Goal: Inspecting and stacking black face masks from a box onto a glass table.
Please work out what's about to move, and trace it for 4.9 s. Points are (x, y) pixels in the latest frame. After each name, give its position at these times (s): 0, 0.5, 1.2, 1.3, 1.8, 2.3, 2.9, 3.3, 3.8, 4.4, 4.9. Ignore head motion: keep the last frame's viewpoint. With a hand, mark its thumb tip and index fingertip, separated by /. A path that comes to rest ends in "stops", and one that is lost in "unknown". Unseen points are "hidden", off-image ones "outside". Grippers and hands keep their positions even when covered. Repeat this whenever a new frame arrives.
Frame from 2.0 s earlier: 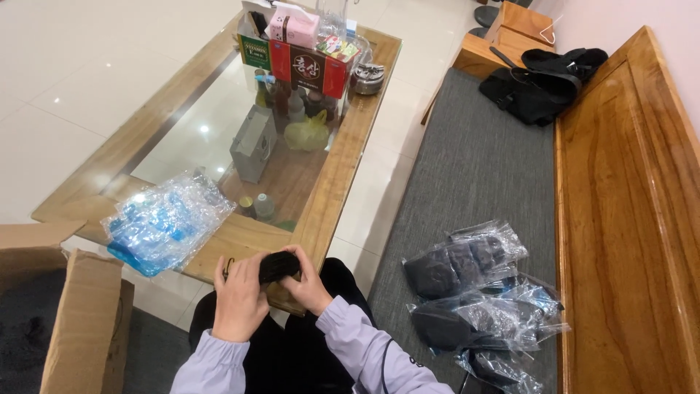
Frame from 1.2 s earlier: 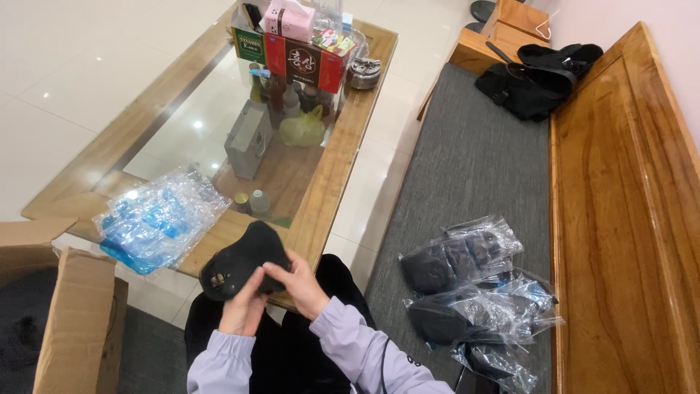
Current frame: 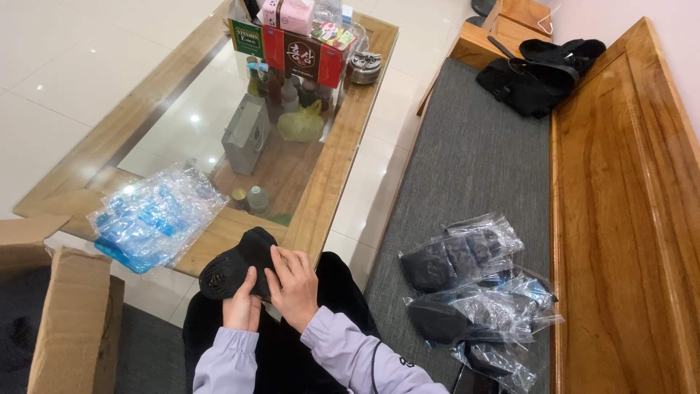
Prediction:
stack of black face masks: (238, 266) (239, 266) (238, 266) (238, 266) (237, 266) (237, 268) (219, 270) (233, 261) stops
black face mask: hidden hidden hidden hidden hidden (250, 257) (283, 229) stops
left hand: (253, 269)/(244, 258) (252, 269)/(245, 259) (252, 269)/(244, 260) (252, 269)/(244, 259) (252, 269)/(243, 259) (252, 269)/(245, 259) (237, 269)/(219, 263) (250, 260)/(231, 256) (252, 264)/(232, 259) (253, 262)/(233, 254) (254, 261)/(233, 253)
right hand: (268, 267)/(272, 247) (271, 263)/(273, 250) (271, 262)/(271, 251) (271, 262)/(271, 250) (273, 265)/(267, 255) (267, 267)/(270, 257) (302, 232)/(305, 230) (311, 235)/(321, 223) (302, 239)/(306, 226) (263, 265)/(264, 242) (262, 268)/(264, 244)

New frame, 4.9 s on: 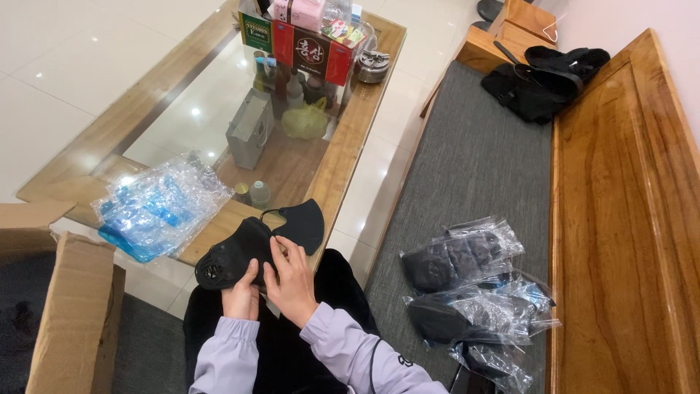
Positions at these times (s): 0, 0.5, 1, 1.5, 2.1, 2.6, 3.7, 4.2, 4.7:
black face mask: hidden (248, 247) (247, 248) (247, 249) (288, 229) (294, 226) stops
left hand: (259, 256)/(238, 247) (259, 257)/(239, 249) (259, 256)/(238, 247) (261, 257)/(236, 247) (238, 267)/(231, 254) (250, 267)/(233, 258) stops
right hand: (268, 263)/(271, 238) (265, 258)/(266, 251) (269, 260)/(258, 240) (270, 254)/(272, 250) (306, 233)/(310, 233) (303, 235)/(305, 226) (263, 266)/(265, 257) (261, 267)/(263, 261) (262, 268)/(262, 263)

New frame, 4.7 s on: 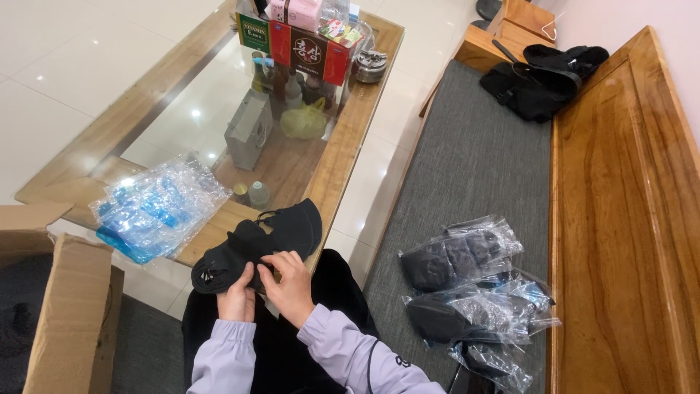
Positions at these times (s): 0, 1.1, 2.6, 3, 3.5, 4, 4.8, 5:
black face mask: (246, 248) (248, 249) (291, 221) stops
black face mask: hidden hidden hidden hidden hidden hidden (247, 246) (274, 231)
right hand: (261, 266)/(261, 261) (270, 256)/(269, 252) (299, 241)/(301, 229) (300, 241)/(301, 228) (277, 253)/(276, 236) (261, 266)/(263, 244) (274, 248)/(272, 245) (297, 233)/(296, 230)

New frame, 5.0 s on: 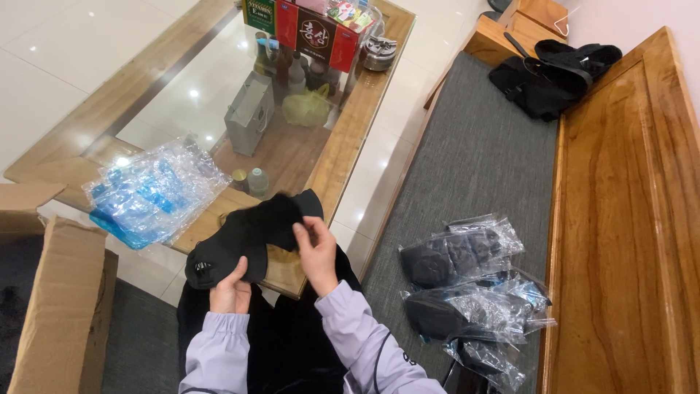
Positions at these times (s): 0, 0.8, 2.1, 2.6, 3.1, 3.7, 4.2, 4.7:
black face mask: (275, 222) (292, 219) (296, 217) (296, 217) (296, 217) (296, 217) hidden hidden
black face mask: hidden hidden hidden hidden (243, 240) (243, 241) (291, 221) (292, 218)
right hand: (298, 225)/(297, 221) (304, 231)/(311, 215) (269, 251)/(269, 231) (261, 257)/(266, 230) (256, 258)/(261, 241) (268, 241)/(267, 238) (311, 226)/(311, 225) (303, 235)/(311, 214)

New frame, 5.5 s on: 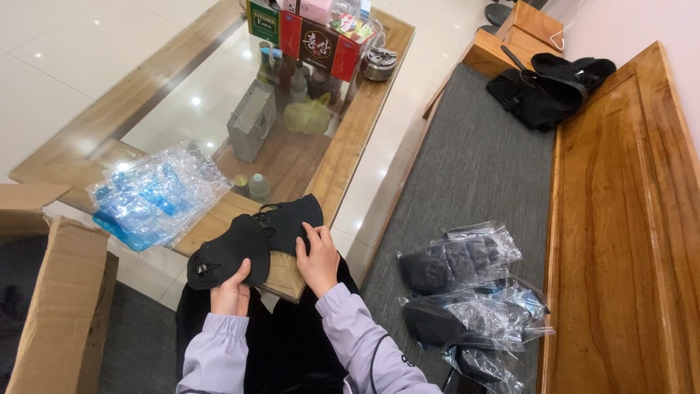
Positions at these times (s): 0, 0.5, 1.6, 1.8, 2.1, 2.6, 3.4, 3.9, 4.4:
black face mask: hidden hidden hidden hidden hidden (239, 253) (286, 227) (290, 224) (297, 216)
left hand: (251, 256)/(230, 248) (251, 256)/(232, 247) (254, 256)/(231, 245) (256, 252)/(231, 242) (260, 257)/(237, 244) (254, 262)/(233, 249) (238, 272)/(222, 260) (255, 272)/(237, 255) (259, 270)/(243, 253)
right hand: (300, 239)/(303, 225) (276, 249)/(275, 232) (262, 250)/(269, 242) (264, 249)/(271, 235) (265, 247)/(268, 222) (261, 262)/(267, 257) (302, 233)/(307, 232) (302, 234)/(303, 224) (273, 244)/(276, 229)

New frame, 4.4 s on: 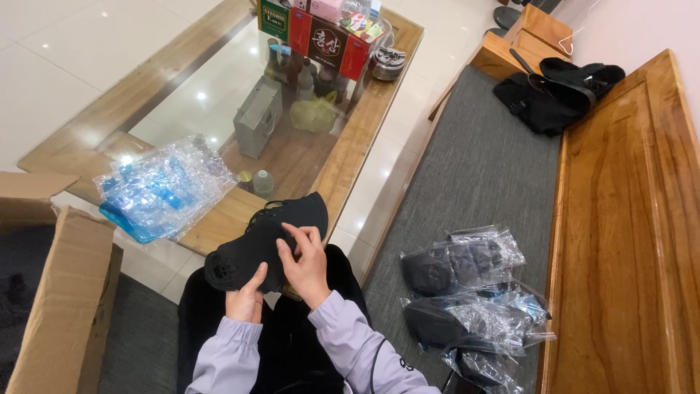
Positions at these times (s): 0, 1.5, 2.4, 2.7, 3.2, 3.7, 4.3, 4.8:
black face mask: hidden (270, 232) (296, 224) (297, 222) (296, 222) (297, 222) (301, 216) (301, 216)
right hand: (280, 241)/(283, 225) (295, 239)/(299, 239) (311, 236)/(316, 226) (310, 238)/(318, 218) (309, 238)/(311, 224) (308, 235)/(311, 222) (270, 242)/(272, 217) (268, 253)/(277, 244)

